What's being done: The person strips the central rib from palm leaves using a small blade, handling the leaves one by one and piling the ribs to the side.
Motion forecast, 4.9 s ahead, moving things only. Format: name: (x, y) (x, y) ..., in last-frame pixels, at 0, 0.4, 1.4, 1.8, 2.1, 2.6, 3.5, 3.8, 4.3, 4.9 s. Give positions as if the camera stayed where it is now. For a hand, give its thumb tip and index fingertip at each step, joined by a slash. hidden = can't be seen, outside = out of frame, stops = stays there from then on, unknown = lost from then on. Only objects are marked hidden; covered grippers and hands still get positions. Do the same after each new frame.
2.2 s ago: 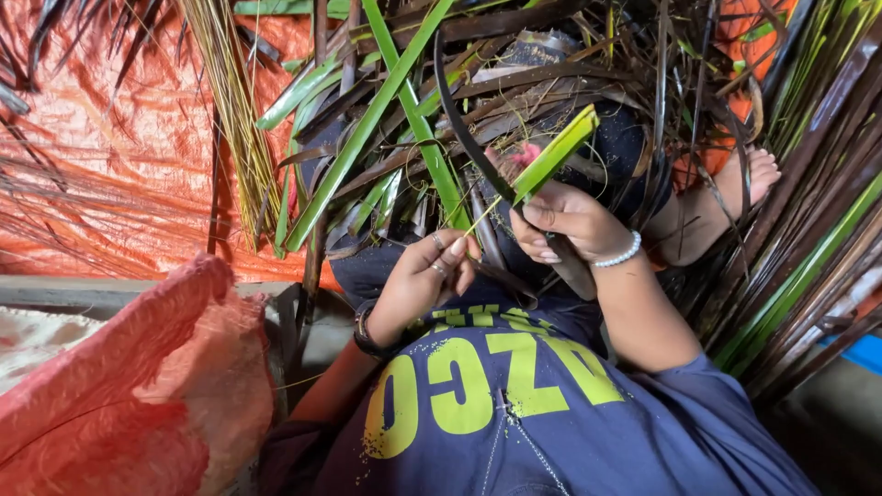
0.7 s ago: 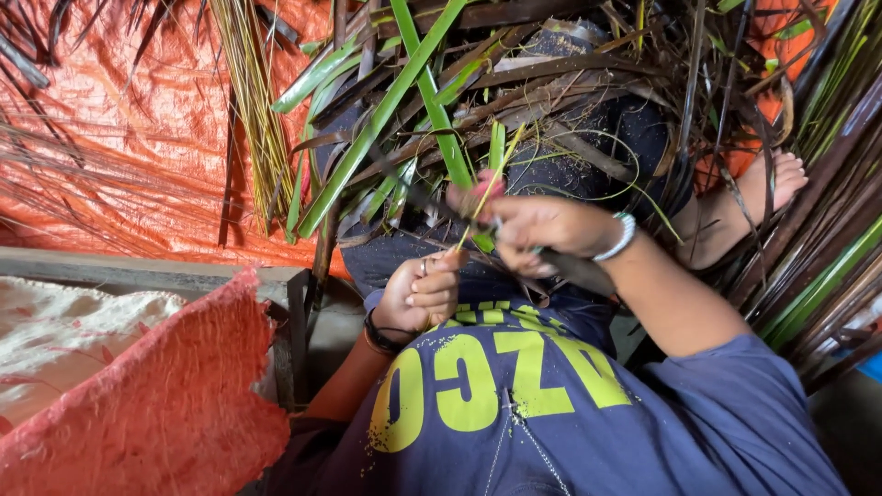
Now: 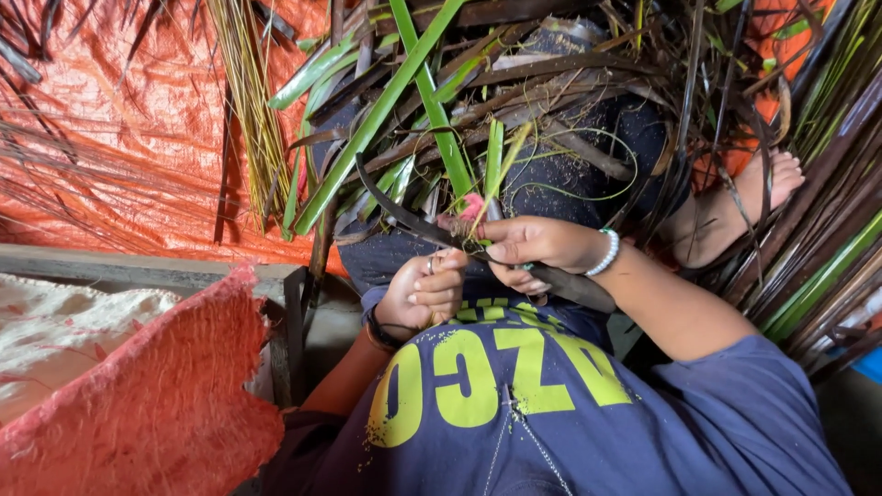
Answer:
curved knife with wooden handle: (469, 245) (541, 228) (519, 166) (604, 142) (578, 172) (537, 181) (515, 175) (508, 181) (724, 92) hidden
thin yellow-green palm rib: (482, 209) (483, 198) (495, 206) (484, 195) (487, 199) (512, 211) (230, 104) hidden hidden hidden
left hand: (456, 263)/(446, 262) (451, 267)/(443, 265) (452, 264)/(442, 268) (442, 268)/(436, 266) (448, 245)/(461, 255) (459, 232)/(467, 220) (237, 140)/(240, 130) (213, 158)/(186, 111) (354, 172)/(368, 166) (350, 174)/(369, 159)
right hand: (493, 250)/(453, 240) (535, 202)/(495, 183) (541, 182)/(526, 194) (606, 155)/(606, 174) (562, 178)/(566, 169) (551, 213)/(517, 188) (519, 181)/(493, 144) (513, 184)/(496, 147) (692, 93)/(712, 63) (778, 87)/(847, 64)

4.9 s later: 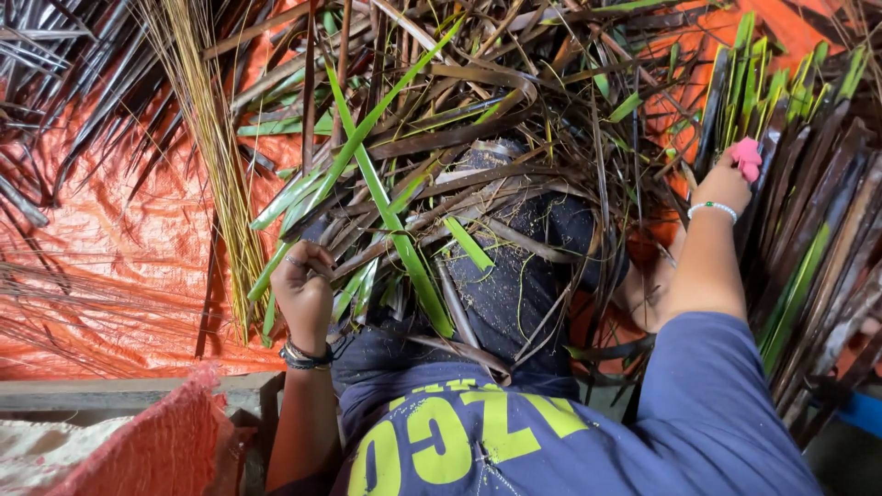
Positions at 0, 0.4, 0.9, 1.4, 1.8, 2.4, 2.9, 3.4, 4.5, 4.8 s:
curved knife with wooden handle: hidden hidden hidden (778, 205) (690, 180) (522, 134) (490, 198) (587, 199) (420, 283) (419, 302)
dark brown palm leaf: hidden hidden hidden (861, 148) outside (482, 168) (500, 206) (450, 164) (508, 171) (483, 194)
yellow-green and brown palm leaf: hidden hidden hidden (797, 126) (855, 32) (477, 144) (469, 179) (400, 205) stops
left hand: (313, 285)/(329, 270) (325, 288)/(341, 275) (307, 279)/(325, 263) (312, 285)/(326, 265) (311, 278)/(321, 261) (305, 256)/(390, 233) (422, 318)/(426, 301) (398, 280)/(418, 269) (416, 282)/(427, 273) (419, 315)/(412, 331)
right hand: (687, 170)/(736, 149) (703, 185)/(727, 151) (727, 166)/(767, 145) (777, 167)/(768, 166) (767, 130)/(781, 120) (495, 124)/(505, 121) (502, 220)/(475, 181) (580, 218)/(560, 195) (443, 295)/(415, 289) (463, 316)/(430, 314)

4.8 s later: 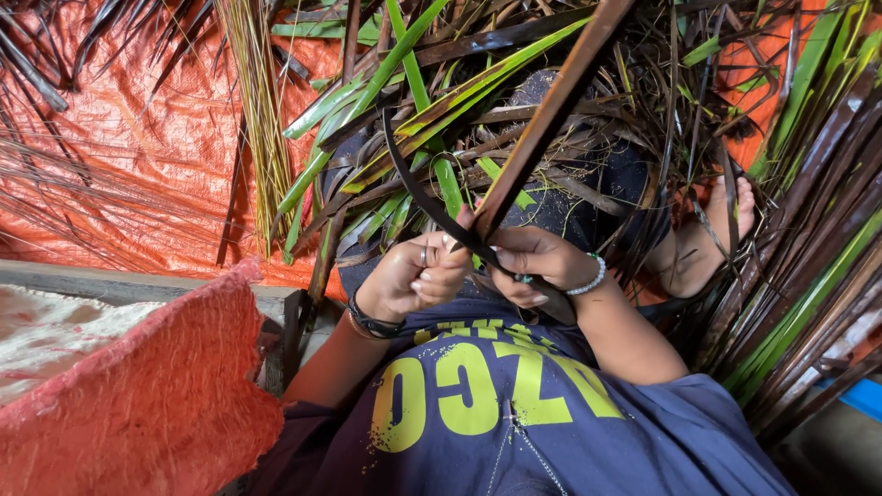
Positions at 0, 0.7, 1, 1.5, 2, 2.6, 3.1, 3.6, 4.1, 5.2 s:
curved knife with wooden handle: (459, 233) (475, 226) (599, 151) (522, 177) (695, 149) (747, 203) (648, 163) (747, 174) (576, 187) (490, 237)
dark brown palm leaf: (549, 117) (562, 116) (586, 141) (571, 118) (557, 181) (525, 184) (574, 181) (598, 193) (534, 129) (591, 133)
left hand: (456, 247)/(447, 263) (459, 235)/(453, 270) (420, 264)/(417, 288) (500, 229)/(492, 204) (397, 260)/(411, 242) (350, 212)/(353, 203) (499, 229)/(513, 206) (459, 251)/(451, 218) (475, 227)/(483, 210) (461, 235)/(463, 221)
right hand: (504, 253)/(470, 247) (509, 237)/(493, 251) (596, 173)/(586, 177) (538, 203)/(526, 217) (697, 151)/(703, 131) (778, 179)/(765, 166) (624, 176)/(628, 151) (730, 154)/(749, 133) (557, 233)/(551, 200) (506, 256)/(482, 214)

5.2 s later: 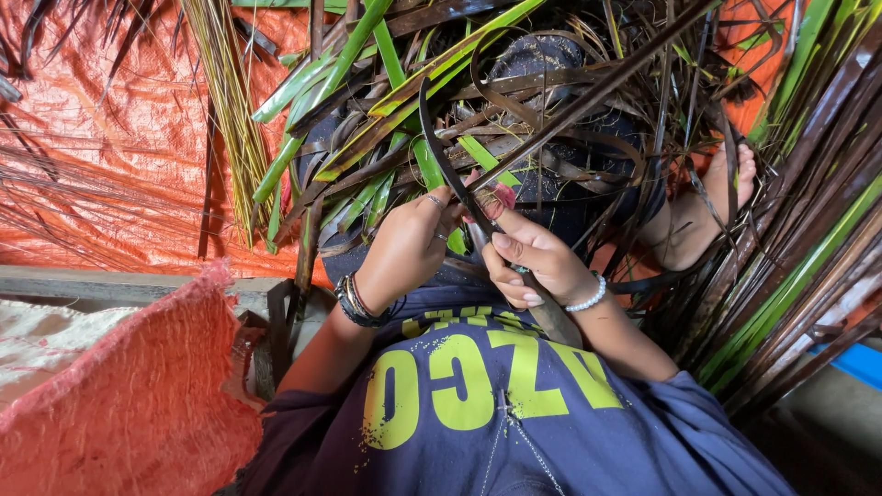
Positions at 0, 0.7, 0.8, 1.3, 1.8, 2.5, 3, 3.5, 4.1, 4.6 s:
curved knife with wooden handle: (480, 218) (482, 206) (482, 207) (477, 205) (476, 211) (475, 218) (721, 133) (656, 153) (461, 201) (456, 221)
dark brown palm leaf: (586, 101) (620, 103) (619, 109) (604, 103) (611, 114) (588, 164) (567, 158) (455, 139) (587, 94) (552, 135)
left hand: (450, 216)/(451, 200) (448, 185)/(459, 163) (451, 184)/(459, 162) (443, 189)/(458, 172) (431, 207)/(451, 191) (402, 232)/(418, 216) (335, 239)/(346, 233) (374, 242)/(381, 210) (443, 208)/(449, 204) (442, 218)/(451, 234)
right hand: (497, 238)/(470, 194) (496, 209)/(474, 165) (498, 210)/(474, 164) (487, 209)/(468, 168) (489, 222)/(469, 188) (497, 227)/(469, 204) (727, 120)/(737, 81) (668, 179)/(655, 156) (476, 226)/(450, 195) (482, 231)/(457, 222)

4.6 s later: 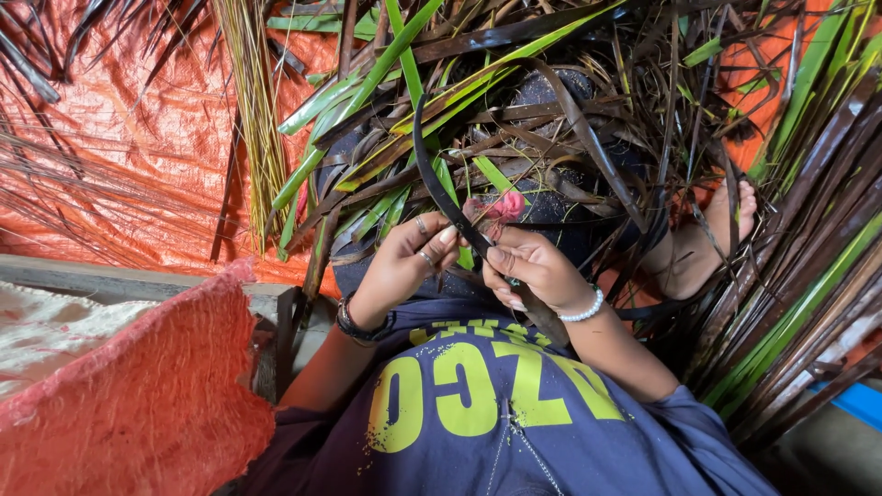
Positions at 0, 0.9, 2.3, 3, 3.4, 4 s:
curved knife with wooden handle: (469, 234) (574, 172) (596, 151) (574, 158) (527, 240) (591, 165)
dark brown palm leaf: (565, 158) (601, 135) (563, 153) (553, 158) (557, 150) (555, 164)
left hand: (456, 230)/(463, 246) (426, 252)/(447, 234) (448, 252)/(448, 204) (430, 239)/(431, 248) (425, 242)/(426, 258) (403, 260)/(400, 281)
right hand: (493, 246)/(470, 235) (584, 193)/(569, 159) (594, 164)/(583, 120) (571, 184)/(563, 192) (531, 221)/(505, 187) (597, 181)/(575, 155)

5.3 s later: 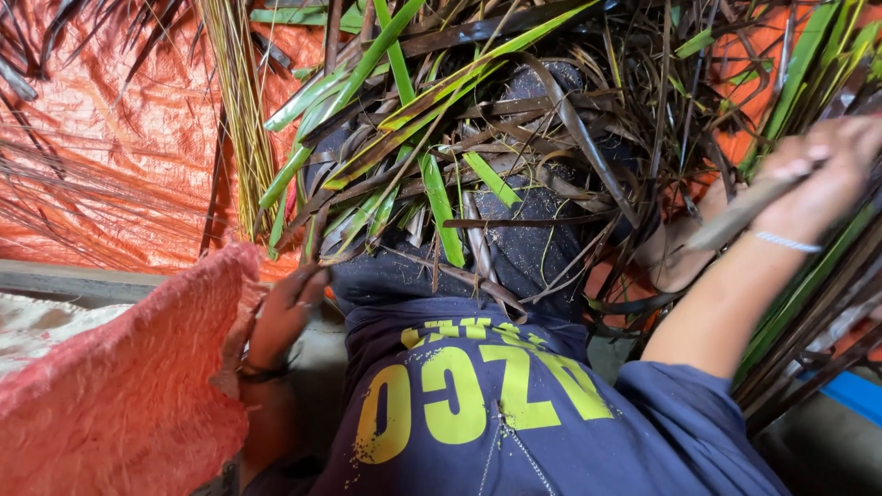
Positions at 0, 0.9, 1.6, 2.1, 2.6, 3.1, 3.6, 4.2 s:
curved knife with wooden handle: (786, 182) (598, 175) (581, 175) (697, 164) (660, 180) (629, 206) (517, 211) (477, 216)
dark brown palm leaf: (420, 145) (542, 165) (541, 175) (504, 176) (494, 178) (448, 102) (380, 102) (511, 204)
left hand: (327, 278)/(335, 274) (408, 260)/(418, 272) (363, 281)/(377, 269) (406, 279)/(420, 259) (283, 186)/(290, 188) (345, 217)/(366, 202) (397, 207)/(416, 219) (467, 252)/(477, 247)
right hand: (853, 127)/(817, 152) (603, 190)/(583, 146) (589, 192)/(573, 182) (700, 174)/(708, 119) (669, 193)/(676, 184) (623, 216)/(615, 188) (526, 233)/(503, 181) (505, 237)/(482, 218)

